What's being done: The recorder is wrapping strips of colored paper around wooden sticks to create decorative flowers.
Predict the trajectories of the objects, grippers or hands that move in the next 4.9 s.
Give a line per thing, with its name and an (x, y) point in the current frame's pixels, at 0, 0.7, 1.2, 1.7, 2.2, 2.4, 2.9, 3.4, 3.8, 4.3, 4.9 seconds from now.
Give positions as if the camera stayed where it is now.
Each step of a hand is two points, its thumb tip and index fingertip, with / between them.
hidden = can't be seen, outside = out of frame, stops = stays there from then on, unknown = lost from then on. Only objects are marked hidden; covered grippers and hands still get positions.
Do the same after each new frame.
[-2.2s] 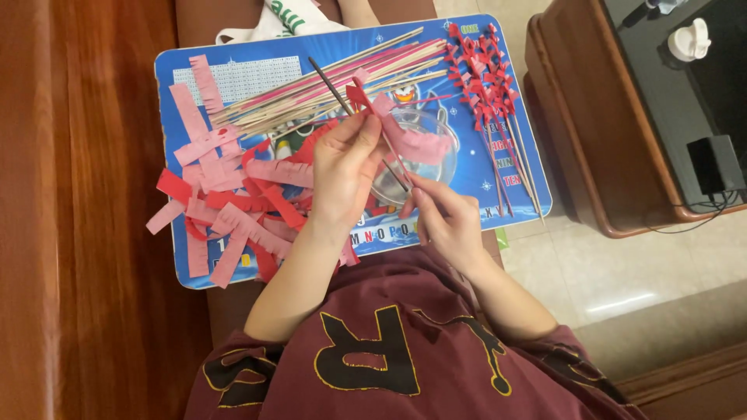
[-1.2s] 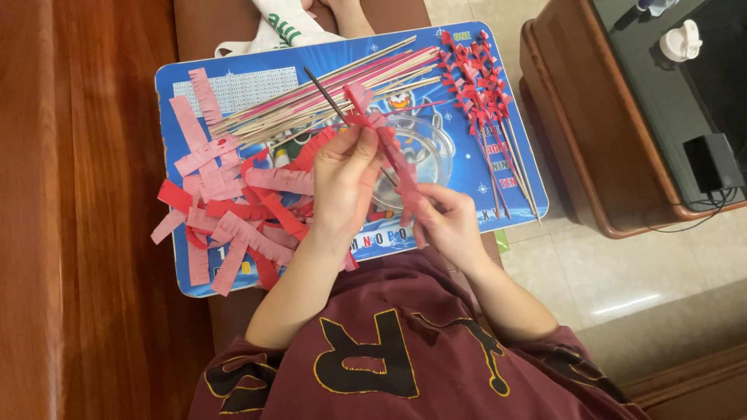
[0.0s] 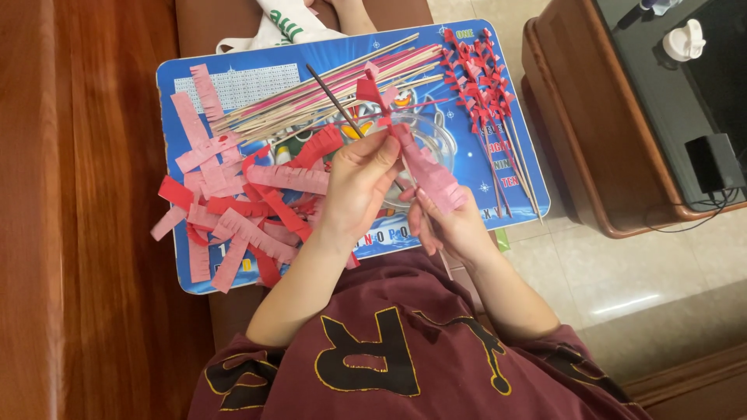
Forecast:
stick wrapped in red and pink fringed paper: (399, 146) (403, 143) (405, 142) (376, 136) (384, 133) (384, 129) (385, 131) (377, 123) (382, 126) (388, 126) (399, 129)
left hand: (388, 145)/(401, 131) (397, 149)/(411, 138) (400, 151)/(414, 141) (359, 125)/(365, 112) (374, 134)/(386, 123) (379, 139)/(393, 129) (379, 141)/(395, 131) (372, 132)/(384, 120) (373, 136)/(388, 123) (388, 137)/(393, 126) (392, 140)/(408, 126)
right hand: (421, 190)/(404, 196) (422, 191)/(406, 194) (428, 188)/(409, 196) (407, 193)/(414, 182) (415, 187)/(407, 184) (422, 184)/(410, 188) (421, 186)/(406, 196) (414, 191)/(406, 186) (416, 191)/(404, 189) (418, 185)/(405, 179) (427, 188)/(406, 201)

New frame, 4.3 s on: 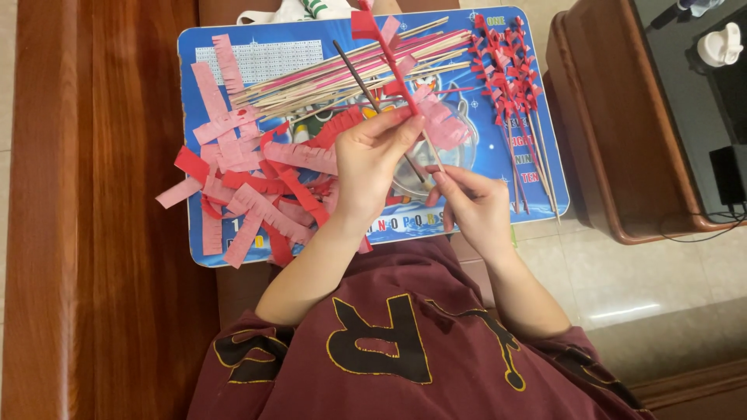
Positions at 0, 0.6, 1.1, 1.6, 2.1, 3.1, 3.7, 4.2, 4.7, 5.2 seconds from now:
stick wrapped in red and pink fringed paper: (416, 112) (426, 116) (428, 116) (422, 118) (431, 120) (405, 116) (396, 123) (414, 124) (418, 124) (412, 117)
left hand: (416, 123)/(421, 112) (420, 126)/(436, 113) (420, 125)/(436, 114) (423, 127)/(440, 116) (423, 130)/(441, 119) (401, 117)/(412, 108) (393, 121)/(399, 112) (410, 127)/(421, 121) (412, 127)/(423, 118) (403, 115)/(412, 105)
right hand: (440, 176)/(427, 169) (448, 179)/(426, 191) (451, 173)/(429, 186) (447, 175)/(426, 183) (454, 170)/(431, 180) (450, 154)/(449, 118) (480, 145)/(462, 132) (457, 166)/(430, 145) (461, 169)/(444, 139) (437, 168)/(433, 150)

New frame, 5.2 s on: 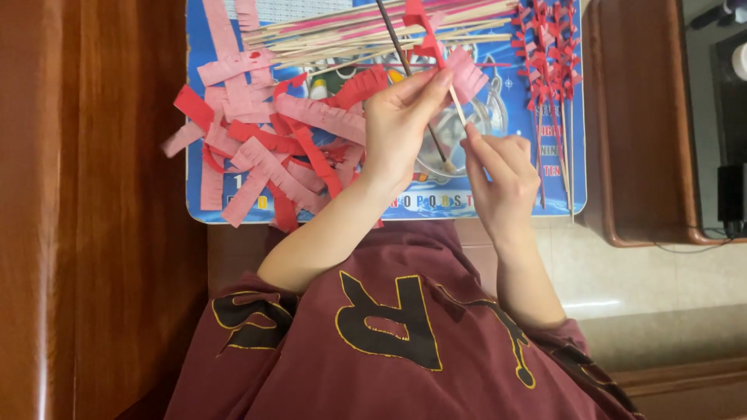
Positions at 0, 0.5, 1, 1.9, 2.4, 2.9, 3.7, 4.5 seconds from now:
stick wrapped in red and pink fringed paper: (451, 84) (460, 84) (474, 89) (483, 95) (458, 80) (457, 79) (474, 91) (578, 86)
left hand: (443, 80)/(453, 70) (454, 85)/(469, 70) (467, 100)/(487, 79) (480, 127)/(497, 122) (458, 109)/(469, 101) (465, 119)/(469, 115) (477, 156)/(479, 149) (349, 31)/(348, 11)
right hand: (466, 146)/(469, 125) (476, 148)/(475, 124) (487, 146)/(480, 126) (497, 155)/(474, 151) (467, 151)/(454, 142) (464, 150)/(463, 142) (488, 164)/(463, 158) (579, 118)/(583, 119)

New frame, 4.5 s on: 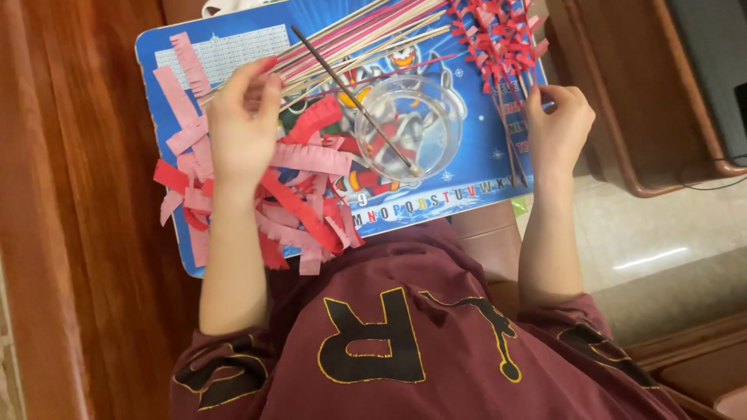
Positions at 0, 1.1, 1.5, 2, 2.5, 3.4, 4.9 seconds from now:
stick wrapped in red and pink fringed paper: (523, 58) (516, 53) (510, 46) (510, 46) hidden hidden hidden
bare wooden stick: hidden hidden hidden hidden (518, 121) (532, 108) (516, 163)
left hand: (275, 79)/(272, 61) (271, 83)/(275, 72) (245, 61)/(251, 52) (27, 108)/(23, 73) (352, 158)/(351, 125) (254, 146)/(234, 132) (457, 253)/(491, 219)
right hand: (535, 89)/(540, 88) (522, 80)/(532, 74) (525, 84)/(542, 71) (516, 90)/(515, 78) (451, 114)/(446, 118) (466, 101)/(460, 99) (468, 150)/(466, 111)

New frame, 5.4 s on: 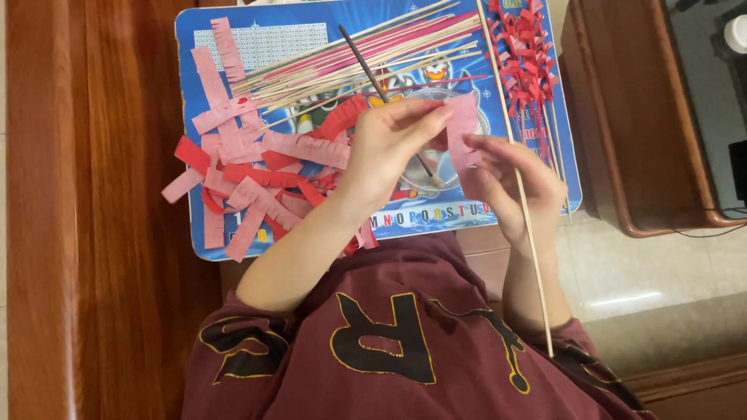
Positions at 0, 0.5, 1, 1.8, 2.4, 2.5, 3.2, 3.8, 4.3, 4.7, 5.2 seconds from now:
bare wooden stick: (518, 175) (588, 151) (604, 145) (533, 124) (483, 126) (482, 127) (484, 127) (483, 133) (477, 135) stops
pink and red fringed paper strip: (463, 138) (443, 107) (421, 108) (453, 51) (488, 55) (490, 56) (503, 58) (501, 83) (480, 81) (483, 68) (476, 92)
left hand: (441, 116)/(450, 107) (424, 69)/(429, 57) (396, 73)/(397, 62) (431, 18)/(435, 2) (436, 23)/(452, 5) (438, 28)/(453, 9) (443, 39)/(446, 11) (450, 47)/(457, 29) (442, 46)/(452, 26) (440, 50)/(445, 33) (428, 47)/(440, 28)
right hand: (480, 172)/(489, 141) (562, 131)/(558, 92) (561, 99)/(559, 54) (530, 155)/(539, 111) (486, 161)/(491, 123) (487, 162)/(491, 123) (486, 164)/(490, 128) (486, 173)/(494, 146) (488, 165)/(485, 139) (481, 155)/(482, 129) (484, 156)/(481, 136)

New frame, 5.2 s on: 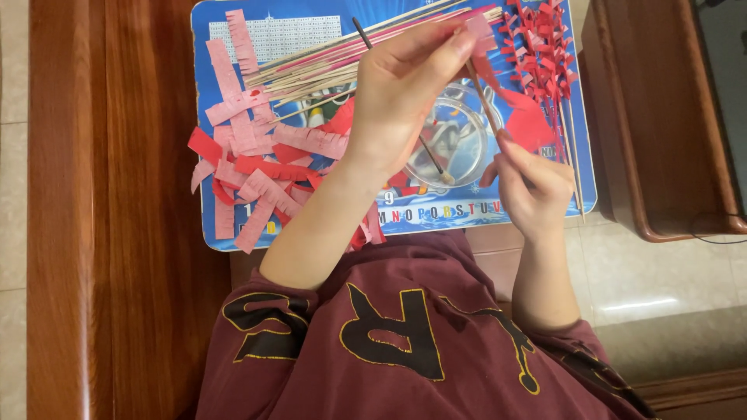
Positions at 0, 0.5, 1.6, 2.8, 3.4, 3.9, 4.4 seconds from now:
bare wooden stick: (496, 131) (489, 138) (478, 140) (479, 139) (473, 135) (476, 138) (446, 140)
pink and red fringed paper strip: (500, 89) (497, 94) (494, 75) (492, 89) (476, 76) (491, 85) (450, 106)
left hand: (453, 42)/(465, 24) (458, 51)/(471, 52) (445, 46)/(455, 27) (456, 62)/(468, 20) (454, 50)/(463, 28) (457, 63)/(475, 40) (438, 78)/(448, 66)
right hand: (502, 155)/(500, 134) (498, 160)/(491, 134) (478, 165)/(479, 134) (483, 154)/(468, 131) (473, 155)/(478, 133) (476, 153)/(468, 140) (455, 158)/(442, 146)

